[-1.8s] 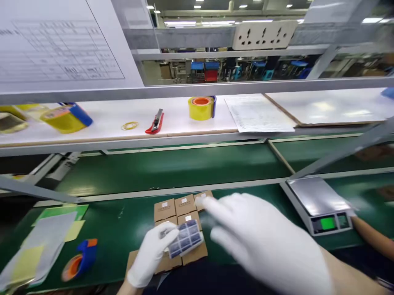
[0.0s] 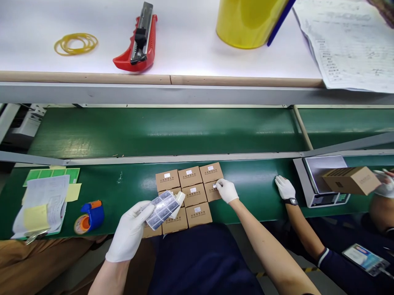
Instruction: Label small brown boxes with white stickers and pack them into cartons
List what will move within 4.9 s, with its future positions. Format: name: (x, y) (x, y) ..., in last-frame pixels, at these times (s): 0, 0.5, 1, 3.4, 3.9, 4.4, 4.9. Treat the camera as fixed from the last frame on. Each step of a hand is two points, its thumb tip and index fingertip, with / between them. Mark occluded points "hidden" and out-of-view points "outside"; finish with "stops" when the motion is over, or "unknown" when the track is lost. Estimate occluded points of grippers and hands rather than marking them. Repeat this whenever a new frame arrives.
sticker sheet: (164, 209) (165, 209) (155, 209) (113, 173) stops
small brown box: (151, 231) (151, 231) (151, 231) (109, 217) (118, 209) stops
small brown box: (167, 180) (167, 180) (167, 180) (167, 180) (167, 184) (149, 206) (139, 248)
small brown box: (172, 193) (172, 193) (172, 193) (172, 193) (171, 202) (164, 218) (155, 260)
small brown box: (175, 223) (175, 223) (175, 223) (162, 229) (169, 224) (176, 232) (157, 289)
left hand: (154, 206)/(156, 203) (155, 208)/(157, 204) (125, 217)/(129, 211) (124, 215)/(119, 197) (163, 187)/(162, 184) (137, 214)/(140, 207) (121, 273)/(119, 266)
right hand: (218, 184)/(216, 187) (216, 185)/(216, 187) (223, 183)/(225, 176) (161, 233)/(167, 223) (161, 230)/(172, 214) (163, 236)/(166, 213) (148, 294)/(145, 261)

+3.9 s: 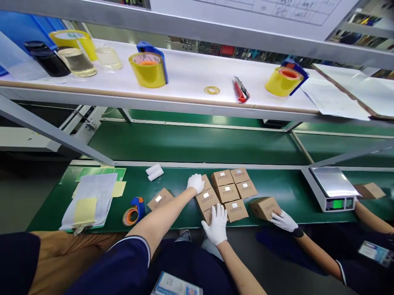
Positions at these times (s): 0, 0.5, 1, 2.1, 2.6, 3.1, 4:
small brown box: (204, 184) (189, 202) (184, 240) outside hidden hidden hidden
small brown box: (207, 199) (203, 213) (204, 247) outside hidden hidden hidden
small brown box: (211, 216) (220, 221) (218, 260) outside hidden hidden hidden
small brown box: (223, 178) (223, 178) (223, 178) (223, 178) (223, 178) (223, 178) (208, 200)
small brown box: (228, 193) (228, 193) (228, 193) (228, 193) (228, 193) (228, 193) (222, 209)
left hand: (204, 183)/(201, 182) (185, 204)/(184, 201) (175, 257)/(169, 254) outside unknown
right hand: (204, 221)/(212, 207) (207, 226)/(209, 205) (204, 277)/(199, 243) outside outside (227, 215)/(236, 204) (227, 221)/(223, 201)

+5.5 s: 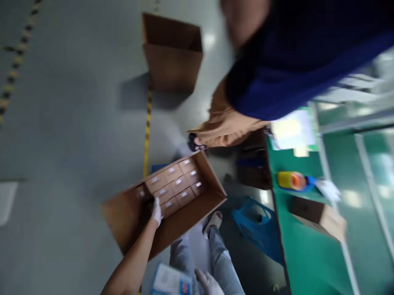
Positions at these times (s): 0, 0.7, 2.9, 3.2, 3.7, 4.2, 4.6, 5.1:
small brown box: (320, 218) (320, 218) (320, 218) (320, 218) (320, 218) (320, 218) (320, 218) (337, 223)
small brown box: hidden outside (136, 199) (139, 196) hidden hidden hidden hidden
small brown box: hidden outside (149, 218) (151, 217) hidden hidden hidden hidden

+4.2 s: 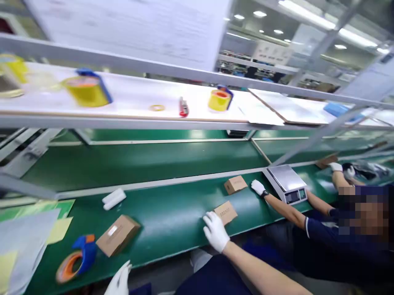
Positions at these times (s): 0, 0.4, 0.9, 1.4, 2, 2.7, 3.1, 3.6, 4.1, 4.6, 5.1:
sticker sheet: (114, 198) (114, 198) (114, 198) (114, 198) (121, 207) (133, 222) (138, 219) (134, 234) (109, 233) (132, 247) (162, 225)
small brown box: (118, 235) (118, 235) (136, 218) (163, 195) (160, 198) stops
small brown box: (225, 213) (234, 207) (234, 207) (195, 228) (178, 233) stops
small brown box: (236, 184) (233, 183) (216, 198) (185, 213) (168, 213) stops
white backing paper strip: hidden hidden hidden hidden hidden hidden hidden hidden (63, 219) (77, 168) (77, 168)
right hand: (207, 228)/(204, 219) (237, 181)/(240, 175) (215, 201)/(216, 190) (181, 223)/(186, 207) (184, 219)/(191, 214) (117, 204)/(119, 202) (124, 212)/(126, 211) (103, 221)/(96, 226) (95, 189)/(97, 193) (119, 199)/(125, 205) (162, 211)/(162, 201)

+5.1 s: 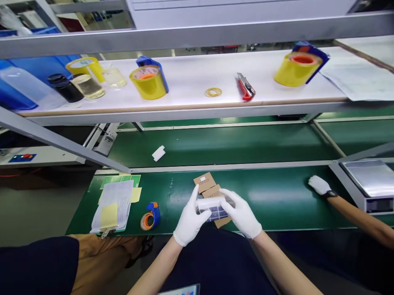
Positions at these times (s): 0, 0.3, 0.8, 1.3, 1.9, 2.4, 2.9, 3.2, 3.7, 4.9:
sticker sheet: (212, 209) (211, 219) (211, 226) (213, 221) (214, 223) (213, 226) (205, 223) (189, 226) (186, 221) (189, 224)
thin metal tweezers: hidden hidden hidden hidden (217, 199) (212, 194) (216, 189) (216, 183) (212, 182) hidden
left hand: (211, 211)/(197, 185) (211, 215)/(201, 191) (209, 220)/(210, 217) (209, 213)/(209, 214) (211, 213)/(212, 215) (213, 218)/(218, 219) (204, 223)/(207, 220) (187, 226)/(190, 221) (183, 221)/(187, 217) (186, 224)/(189, 220)
right hand: (221, 203)/(218, 191) (218, 216)/(214, 213) (219, 217)/(218, 219) (227, 208)/(223, 203) (226, 210)/(219, 201) (217, 215)/(215, 195) (221, 198)/(220, 183) (218, 188)/(214, 177) (216, 189)/(212, 179) (224, 206)/(219, 199)

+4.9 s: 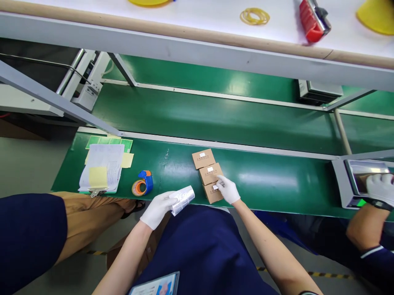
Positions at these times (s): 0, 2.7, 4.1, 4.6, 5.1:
sticker sheet: (182, 199) (178, 176) stops
small brown box: (214, 192) hidden (225, 192) stops
small brown box: hidden (342, 185) (244, 191) stops
right hand: (219, 184)/(216, 177) (314, 178)/(317, 168) (250, 186)/(248, 189) (248, 186)/(246, 189) (248, 185)/(251, 185)

